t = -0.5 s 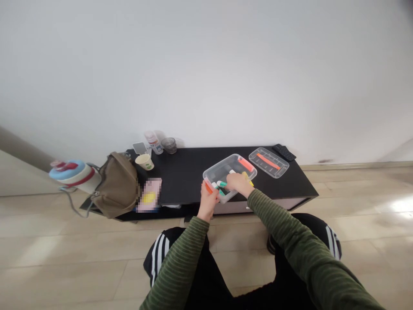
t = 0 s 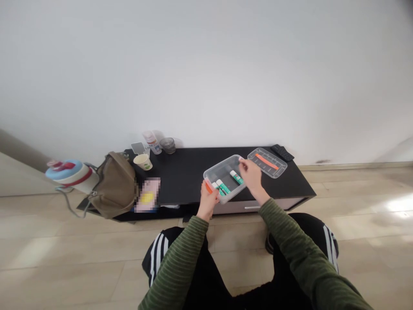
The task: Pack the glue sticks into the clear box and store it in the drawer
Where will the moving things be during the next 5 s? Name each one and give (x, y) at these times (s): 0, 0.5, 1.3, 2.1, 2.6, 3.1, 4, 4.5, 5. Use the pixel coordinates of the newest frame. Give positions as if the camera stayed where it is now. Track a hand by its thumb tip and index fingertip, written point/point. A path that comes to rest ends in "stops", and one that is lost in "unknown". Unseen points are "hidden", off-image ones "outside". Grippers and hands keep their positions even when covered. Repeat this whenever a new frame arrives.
clear plastic box with orange latches: hidden (230, 176) (230, 177) hidden hidden (236, 172) (240, 173) stops
clear lid with orange handle: (268, 162) (268, 162) (268, 162) (268, 162) (268, 162) (268, 161) (280, 140) (244, 164) (243, 168)
green glue stick: hidden (217, 189) (218, 189) hidden hidden (222, 181) hidden hidden hidden
green glue stick: hidden (222, 187) (222, 187) hidden hidden (227, 180) hidden hidden hidden
yellow glue stick: (247, 179) (247, 179) (264, 166) hidden hidden (242, 176) hidden hidden hidden
right hand: (242, 165)/(238, 164) (252, 180)/(253, 180) (264, 172)/(264, 170) unknown

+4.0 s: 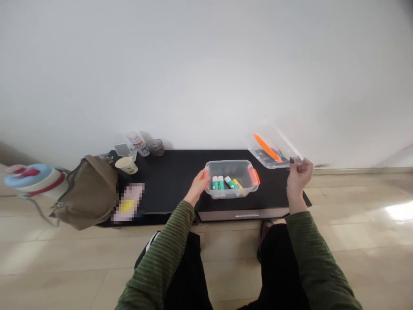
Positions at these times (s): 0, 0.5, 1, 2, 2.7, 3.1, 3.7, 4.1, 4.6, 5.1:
clear plastic box with orange latches: (230, 181) (232, 182) (234, 182) (233, 182) (233, 182) (233, 182) (233, 183) (230, 186) (224, 193) (222, 196)
clear lid with orange handle: (274, 146) (235, 172) (233, 175) (233, 175) (233, 175) (233, 175) (233, 176) (230, 178) (223, 185) (221, 189)
pale drawer with silver handle: (247, 214) (247, 214) (247, 214) (247, 214) (247, 214) (247, 214) (247, 214) (247, 214) (246, 214) (254, 248)
right hand: (291, 162)/(297, 159) (256, 163)/(254, 162) (249, 163)/(248, 161) (252, 175)/(250, 177) (252, 176)/(250, 172) unknown

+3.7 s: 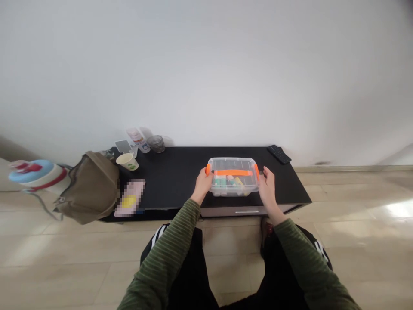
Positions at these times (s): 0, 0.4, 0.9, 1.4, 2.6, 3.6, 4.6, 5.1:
clear plastic box with orange latches: (233, 179) (231, 184) (225, 193) (225, 198) (233, 251) (228, 229) stops
clear lid with orange handle: (233, 172) (231, 176) (225, 184) (224, 191) (233, 244) (227, 222) stops
pale drawer with silver handle: (247, 211) (247, 211) (247, 211) (255, 244) (263, 261) (253, 224) (249, 213) (249, 213)
left hand: (213, 173)/(211, 168) (211, 176)/(207, 172) (203, 186)/(198, 181) (201, 191)/(195, 184) (212, 236)/(209, 223) (226, 252)/(231, 236) (220, 236)/(214, 207) (211, 222)/(205, 200)
right hand: (261, 175)/(263, 168) (246, 217)/(247, 218) (248, 208)/(246, 209) (252, 247)/(253, 245) (248, 245)/(245, 227) (242, 222)/(243, 223) (268, 226)/(265, 200) (247, 214)/(249, 214)

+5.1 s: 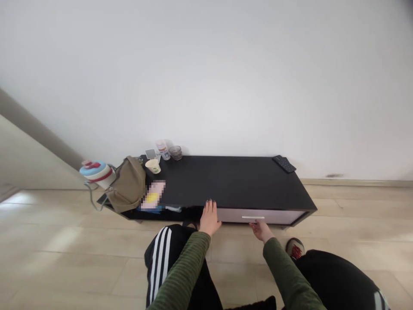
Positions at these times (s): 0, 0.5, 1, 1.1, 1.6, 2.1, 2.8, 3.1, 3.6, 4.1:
clear plastic box with orange latches: (232, 220) (232, 220) (232, 220) (232, 220) (232, 240) (270, 231) (239, 187) (238, 184) stops
clear lid with orange handle: (232, 215) (232, 215) (232, 215) (232, 215) (232, 237) (268, 224) (239, 182) stops
pale drawer with silver handle: (254, 216) (253, 217) (257, 233) (259, 242) (265, 263) (258, 249) (252, 216) stops
left hand: (219, 223)/(214, 202) (219, 222)/(214, 203) (221, 218)/(215, 203) (224, 223)/(219, 208) (245, 287)/(250, 279) (246, 266)/(248, 255) (221, 178)/(219, 184) (219, 176)/(218, 185) (217, 175)/(217, 185) (215, 177)/(217, 185)
right hand: (253, 220)/(256, 220) (255, 212)/(253, 214) (248, 246)/(250, 246) (245, 244)/(245, 246) (250, 238)/(255, 236) (282, 220)/(289, 220) (257, 184)/(256, 184) (257, 181)/(256, 185) (263, 175)/(260, 176) (259, 176)/(257, 171)

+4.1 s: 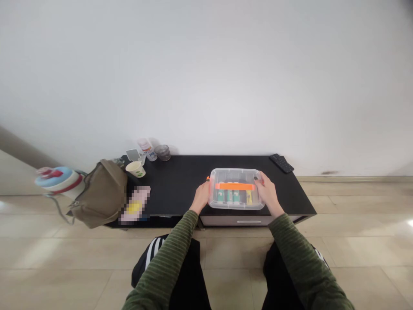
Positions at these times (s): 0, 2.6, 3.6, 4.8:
clear plastic box with orange latches: (235, 192) (214, 175) stops
clear lid with orange handle: (236, 186) (266, 178) stops
yellow glue stick: (249, 197) hidden (226, 176) (226, 176)
left hand: (208, 182)/(211, 191) (219, 192)/(217, 192) (233, 196)/(229, 195) (241, 195)/(244, 183)

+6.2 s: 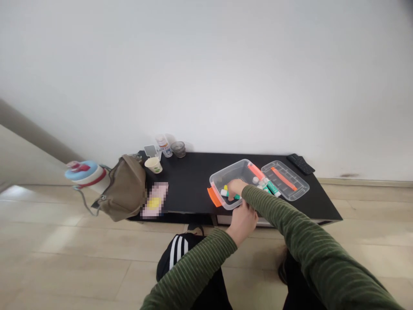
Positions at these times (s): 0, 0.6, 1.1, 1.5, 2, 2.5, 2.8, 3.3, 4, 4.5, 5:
clear plastic box with orange latches: (236, 183) (229, 175) stops
green glue stick: (230, 195) (261, 178) (261, 199) (272, 191) (267, 189) (265, 191) (264, 192) stops
yellow glue stick: (227, 188) (264, 171) (256, 191) (263, 188) (270, 184) (269, 185) (273, 190) stops
left hand: (255, 213)/(253, 203) (244, 193)/(247, 185) (255, 191)/(253, 191) (256, 187)/(253, 191) (255, 195)/(251, 191) (255, 197)/(252, 185) (252, 197)/(250, 184) (251, 203)/(250, 188) (254, 206)/(253, 188) (257, 225)/(256, 226) (241, 183)/(246, 208)
right hand: (224, 196)/(228, 192) (259, 184)/(261, 172) (257, 202)/(258, 195) (270, 193)/(272, 189) (266, 189)/(273, 184) (266, 194)/(271, 184) (268, 200)/(273, 189) (265, 206)/(267, 191) (268, 212)/(266, 200) (270, 226)/(262, 226) (283, 187)/(282, 215)

